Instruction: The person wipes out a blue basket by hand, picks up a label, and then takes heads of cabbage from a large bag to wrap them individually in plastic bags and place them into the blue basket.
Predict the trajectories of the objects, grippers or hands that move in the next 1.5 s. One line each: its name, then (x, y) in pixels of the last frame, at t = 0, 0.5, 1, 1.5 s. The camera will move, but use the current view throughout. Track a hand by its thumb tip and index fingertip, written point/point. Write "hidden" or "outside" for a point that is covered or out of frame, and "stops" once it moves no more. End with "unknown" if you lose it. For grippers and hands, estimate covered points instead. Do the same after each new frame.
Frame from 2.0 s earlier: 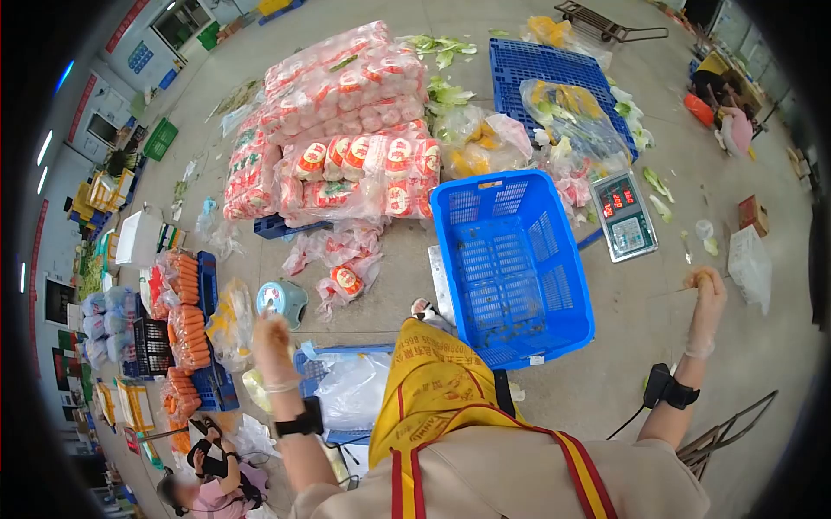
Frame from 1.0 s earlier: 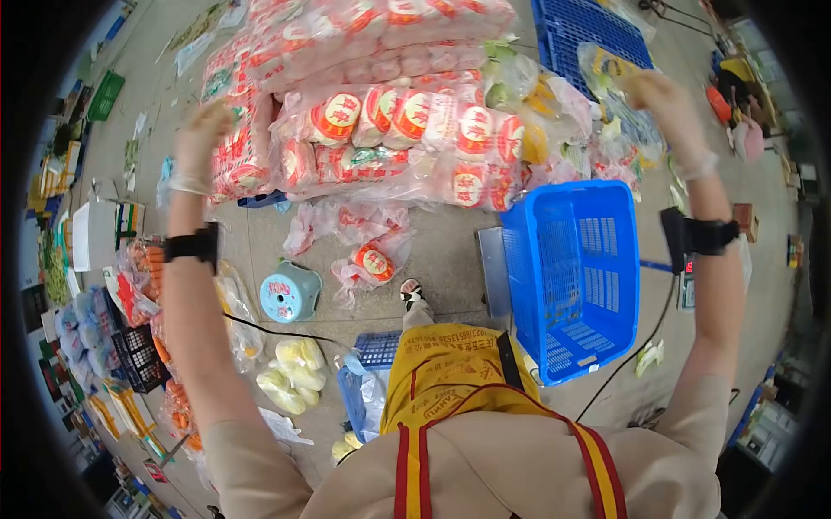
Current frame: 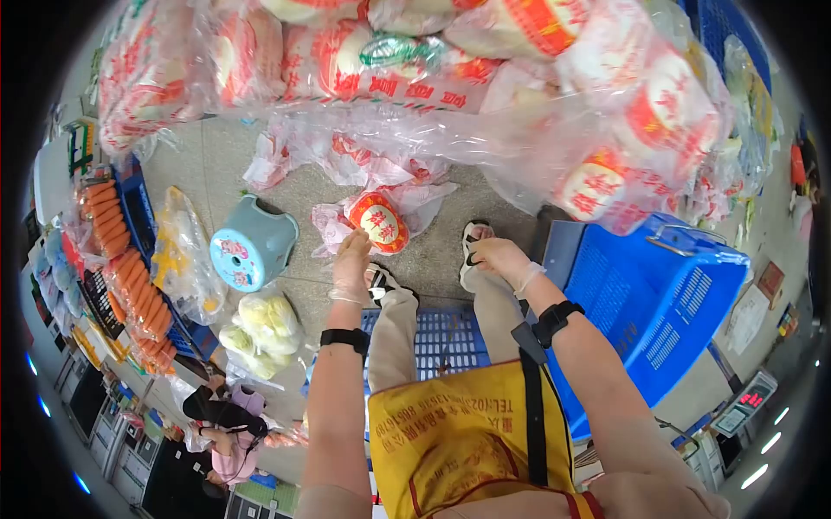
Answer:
napa cabbage in red-printed wrapper: (378, 222) (376, 222) (341, 283) (422, 380)
left hand: (362, 236)/(360, 231) (355, 215)/(359, 213) (314, 273)/(348, 259) (326, 395)/(415, 329)
right hand: (475, 255)/(473, 254) (388, 213)/(389, 211) (349, 278)/(354, 245) (511, 431)/(539, 343)

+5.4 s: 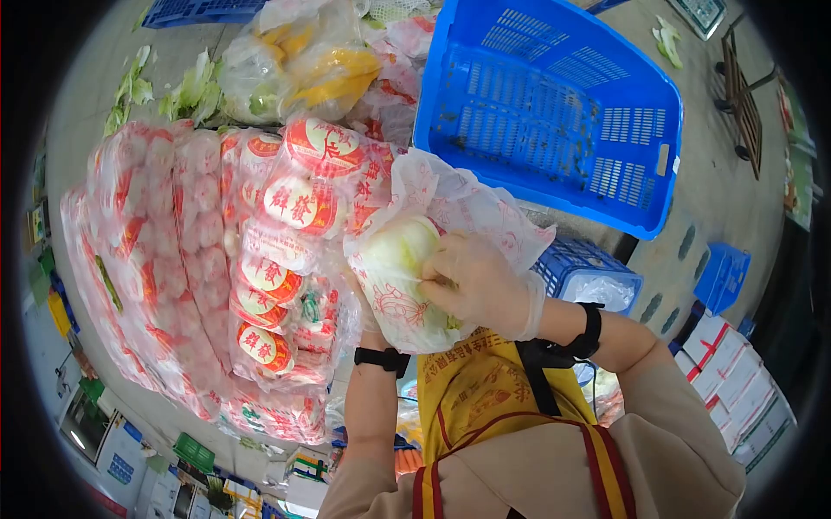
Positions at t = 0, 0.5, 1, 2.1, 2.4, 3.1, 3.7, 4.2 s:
napa cabbage in red-printed wrapper: (409, 279) (413, 270) (416, 262) (384, 282) (381, 288) (410, 305) (416, 283) (438, 272)
right hand: (426, 293)/(430, 283) (379, 384)/(385, 373) (434, 252)/(431, 212) (475, 222)/(491, 158) (487, 213)/(476, 205) (504, 146)/(482, 148) (531, 261)/(523, 259) (504, 245)/(488, 223)

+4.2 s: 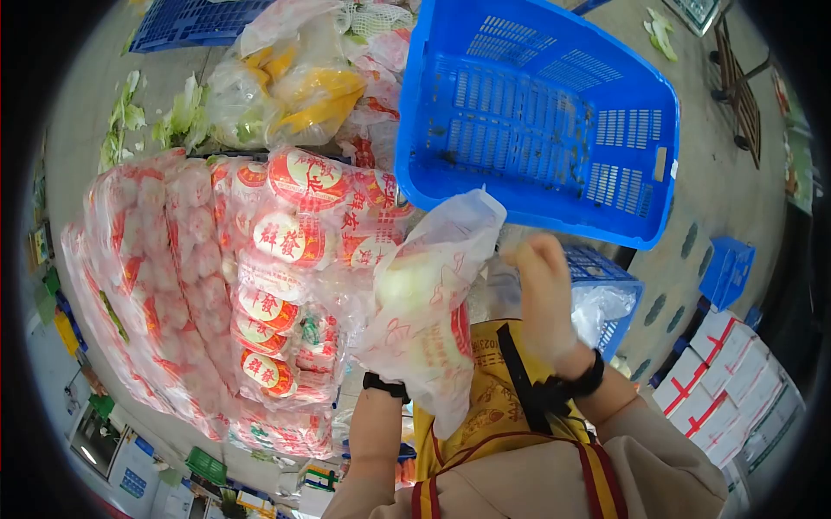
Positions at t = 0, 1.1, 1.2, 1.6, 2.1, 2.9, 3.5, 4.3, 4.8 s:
napa cabbage in red-printed wrapper: (422, 309) (490, 135) (495, 112) (465, 64) hidden hidden hidden hidden hidden
napa cabbage in red-printed wrapper: (266, 372) (266, 372) (266, 372) hidden hidden (265, 368) (283, 396) (265, 403) (334, 347)
left hand: (376, 307)/(410, 287) (400, 250)/(383, 188) (371, 264)/(360, 218) (310, 302)/(313, 300) (318, 319)/(314, 307) (260, 366)/(252, 365) (269, 400)/(277, 381) (272, 427)/(270, 393) (242, 333)/(248, 332)
right hand: (480, 292)/(465, 266) (523, 134)/(493, 130) (521, 110)/(496, 108) (451, 73)/(451, 69) (487, 95)/(496, 86) (282, 376)/(278, 364) (265, 392)/(270, 376) (269, 403)/(255, 376) (324, 323)/(325, 325)

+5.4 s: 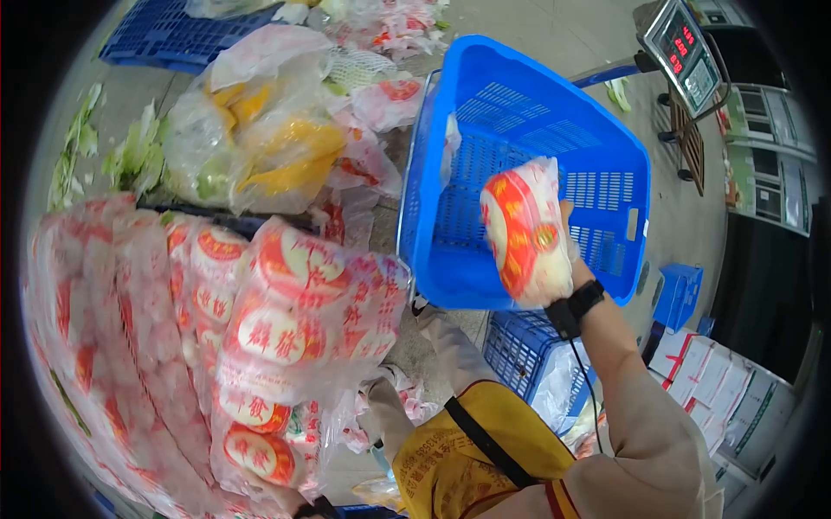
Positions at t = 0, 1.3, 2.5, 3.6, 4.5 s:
napa cabbage in red-printed wrapper: (260, 455) (515, 178) (501, 158) stops
pale yellow napa cabbage: (255, 407) (255, 407) (255, 407) (288, 449) (307, 428)
red-printed plastic wrapper: (255, 407) (255, 407) (255, 407) (288, 449) (307, 428)
left hand: (247, 462)/(252, 451) (498, 217)/(473, 163) (271, 439)/(273, 434) (275, 451)/(279, 434) (274, 437)/(292, 414)

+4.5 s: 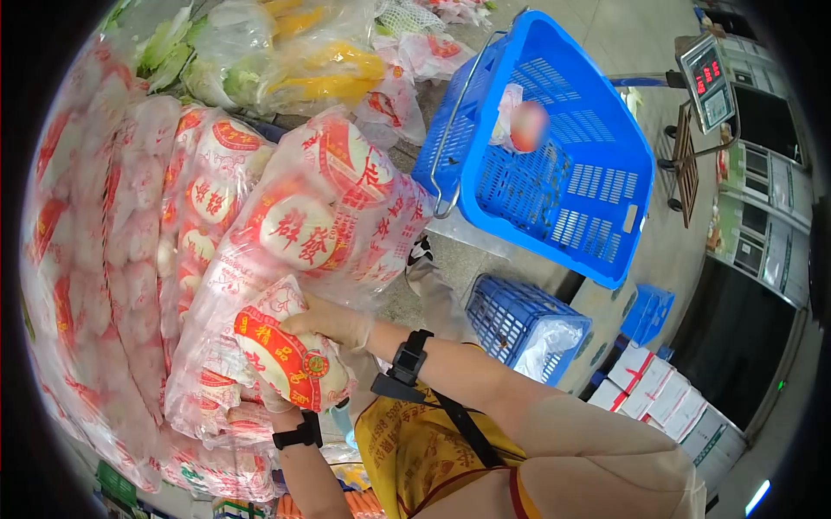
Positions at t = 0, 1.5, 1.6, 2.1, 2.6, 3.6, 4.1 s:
large clear plastic bag of cabbages: (299, 253) (299, 253) (299, 253) (299, 253) (299, 253) (301, 244) (314, 237)
right hand: (279, 329)/(265, 304) (277, 343)/(286, 288) (277, 344)/(286, 288) (277, 343)/(284, 288) (277, 343)/(279, 289) (331, 180)/(349, 137) (345, 148)/(340, 123)

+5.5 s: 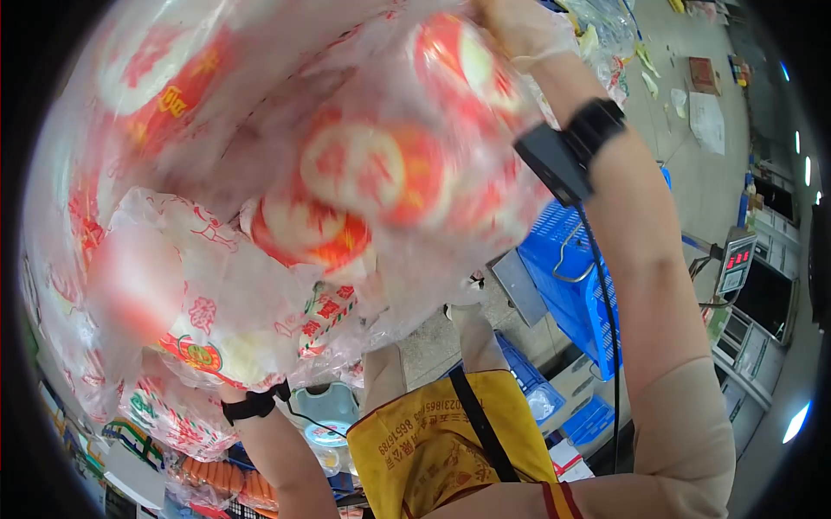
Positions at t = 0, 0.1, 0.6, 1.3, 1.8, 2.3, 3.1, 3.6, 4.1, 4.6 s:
pale yellow napa cabbage: hidden hidden hidden (610, 307) (635, 320) (619, 349) (646, 334) (641, 323) (613, 268) (603, 255)
red-printed plastic wrapper: hidden hidden hidden (630, 299) (661, 316) (705, 361) (549, 357) hidden hidden hidden
large clear plastic bag of cabbages: (403, 182) (377, 178) (390, 149) stops
right hand: (471, 3)/outside (435, 35)/(438, 11) (441, 205)/(435, 134) (654, 330)/(653, 324) (674, 309)/(667, 296) (711, 389)/(705, 385) (554, 409)/(551, 402) (654, 344)/(643, 320) (623, 270)/(615, 264) (608, 272)/(607, 271)

